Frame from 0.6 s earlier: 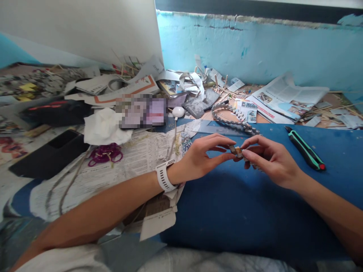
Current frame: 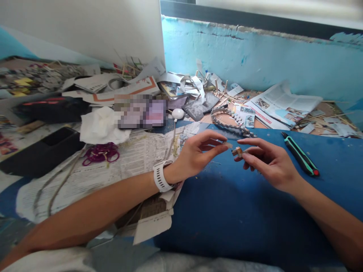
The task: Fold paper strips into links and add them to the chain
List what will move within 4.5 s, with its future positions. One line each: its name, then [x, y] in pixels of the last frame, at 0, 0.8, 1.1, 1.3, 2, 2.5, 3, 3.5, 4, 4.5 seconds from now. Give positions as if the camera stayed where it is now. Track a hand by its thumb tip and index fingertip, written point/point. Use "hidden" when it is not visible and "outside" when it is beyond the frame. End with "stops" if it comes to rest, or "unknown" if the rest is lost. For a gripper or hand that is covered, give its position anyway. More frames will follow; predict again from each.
small folded paper link: [229, 146] [231, 154] [229, 162] [228, 163] [230, 160] [235, 152] [235, 153] [234, 153] [236, 152] [238, 152]
left hand: [229, 149]/[226, 142] [234, 154]/[230, 153] [236, 158]/[230, 153] [236, 159]/[229, 155] [234, 158]/[228, 153] [231, 163]/[239, 159] [235, 161]/[235, 161] [235, 160]/[235, 161] [234, 159]/[236, 157] [233, 162]/[239, 156]
right hand: [243, 155]/[238, 144] [243, 153]/[245, 142] [243, 153]/[243, 145] [243, 153]/[242, 147] [238, 162]/[239, 152] [241, 157]/[243, 148] [240, 157]/[240, 152] [239, 157]/[239, 152] [238, 160]/[241, 153] [240, 158]/[244, 154]

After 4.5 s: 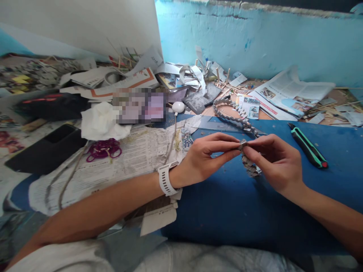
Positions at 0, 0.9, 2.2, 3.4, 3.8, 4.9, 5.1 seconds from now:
small folded paper link: [242, 145] [241, 151] [240, 152] [238, 148] [238, 148] [232, 149] [230, 147]
left hand: [237, 156]/[244, 149] [235, 159]/[246, 147] [226, 160]/[243, 156] [230, 157]/[240, 148] [229, 158]/[240, 150] [236, 152]/[232, 148] [233, 148]/[227, 147]
right hand: [244, 152]/[248, 147] [244, 157]/[246, 141] [245, 157]/[249, 152] [242, 154]/[243, 148] [240, 157]/[242, 151] [248, 136]/[248, 132] [253, 126]/[248, 121]

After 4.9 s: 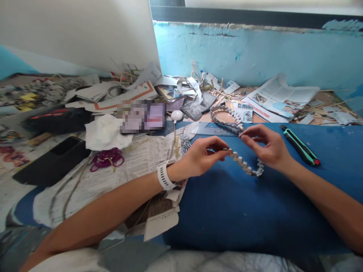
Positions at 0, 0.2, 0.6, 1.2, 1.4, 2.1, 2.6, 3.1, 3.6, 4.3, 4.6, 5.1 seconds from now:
woven paper chain: [240, 131] [247, 136] [248, 137] [237, 131] stops
printed magazine paper strip: [243, 113] [243, 113] [243, 113] [252, 114] [253, 115] [234, 143] [232, 144] [232, 143] [230, 144] [232, 142] [231, 144] [225, 142]
left hand: [232, 153]/[228, 150] [229, 151]/[224, 150] [223, 150]/[220, 143] [223, 145]/[219, 142] [222, 140]/[216, 130] [220, 138]/[221, 136] [226, 142]/[224, 131] [227, 147]/[225, 138] [226, 142]/[225, 138] [230, 155]/[230, 144] [230, 154]/[232, 146] [227, 146]/[225, 140]
right hand: [243, 138]/[243, 134] [248, 129]/[243, 125] [252, 126]/[246, 125] [260, 119]/[256, 117] [253, 125]/[255, 121] [248, 139]/[247, 137] [250, 146]/[243, 131] [241, 147]/[239, 138] [242, 143]/[241, 138] [243, 147]/[240, 143] [240, 149]/[238, 145] [241, 145]/[240, 143]

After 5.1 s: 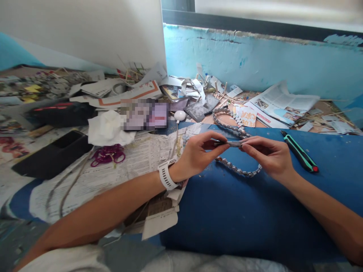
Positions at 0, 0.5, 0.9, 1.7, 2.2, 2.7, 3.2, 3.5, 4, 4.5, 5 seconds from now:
printed magazine paper strip: [235, 144] [239, 147] [237, 149] [236, 155] [239, 155] [241, 157] [240, 155] [240, 152] [239, 158] [237, 153] [235, 153]
left hand: [230, 149]/[228, 142] [231, 156]/[238, 149] [233, 155]/[235, 150] [236, 162]/[236, 159] [238, 171]/[237, 162] [237, 175]/[248, 169] [235, 170]/[242, 168] [235, 165]/[239, 163] [235, 164]/[235, 163] [235, 162]/[236, 159] [235, 160]/[233, 153]
right hand: [243, 149]/[243, 146] [246, 147]/[250, 144] [240, 157]/[241, 152] [242, 154]/[246, 145] [246, 149]/[248, 142] [245, 153]/[248, 135] [240, 158]/[244, 142] [239, 158]/[250, 150] [243, 163]/[239, 157] [241, 157]/[243, 152] [242, 156]/[248, 149]

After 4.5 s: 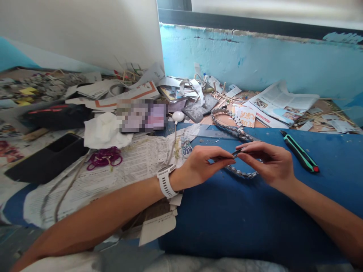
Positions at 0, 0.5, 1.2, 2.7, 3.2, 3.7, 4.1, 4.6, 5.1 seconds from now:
printed magazine paper strip: [235, 154] [234, 155] [236, 155] [235, 152] [228, 162] [229, 163] [230, 159] [232, 153] [233, 156]
left hand: [234, 164]/[235, 161] [234, 162]/[231, 155] [233, 161]/[229, 163] [234, 161]/[233, 152] [231, 159]/[232, 152] [231, 158]/[230, 153] [232, 157]/[229, 152] [233, 158]/[232, 152] [234, 162]/[232, 156]
right hand: [240, 158]/[241, 154] [240, 158]/[247, 150] [240, 158]/[245, 152] [239, 161]/[241, 158] [237, 169]/[231, 165] [236, 171]/[230, 168] [237, 170]/[231, 168] [240, 160]/[247, 150] [238, 166]/[237, 158]

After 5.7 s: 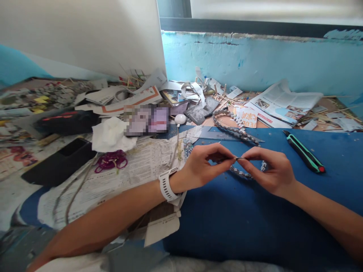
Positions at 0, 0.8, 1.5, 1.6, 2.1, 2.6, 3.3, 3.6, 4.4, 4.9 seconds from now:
left hand: [235, 164]/[233, 159] [236, 175]/[244, 175] [236, 163]/[233, 157] [236, 163]/[232, 157] [232, 162]/[238, 158] [234, 163]/[236, 159] [233, 163]/[240, 159] [234, 167]/[244, 157] [231, 158]/[232, 157] [231, 159]/[232, 158]
right hand: [241, 162]/[243, 163] [242, 162]/[245, 157] [244, 159]/[247, 153] [243, 160]/[246, 154] [241, 161]/[241, 158] [242, 163]/[240, 162] [239, 166]/[237, 156] [242, 162]/[243, 157] [238, 163]/[238, 157] [237, 163]/[233, 150]

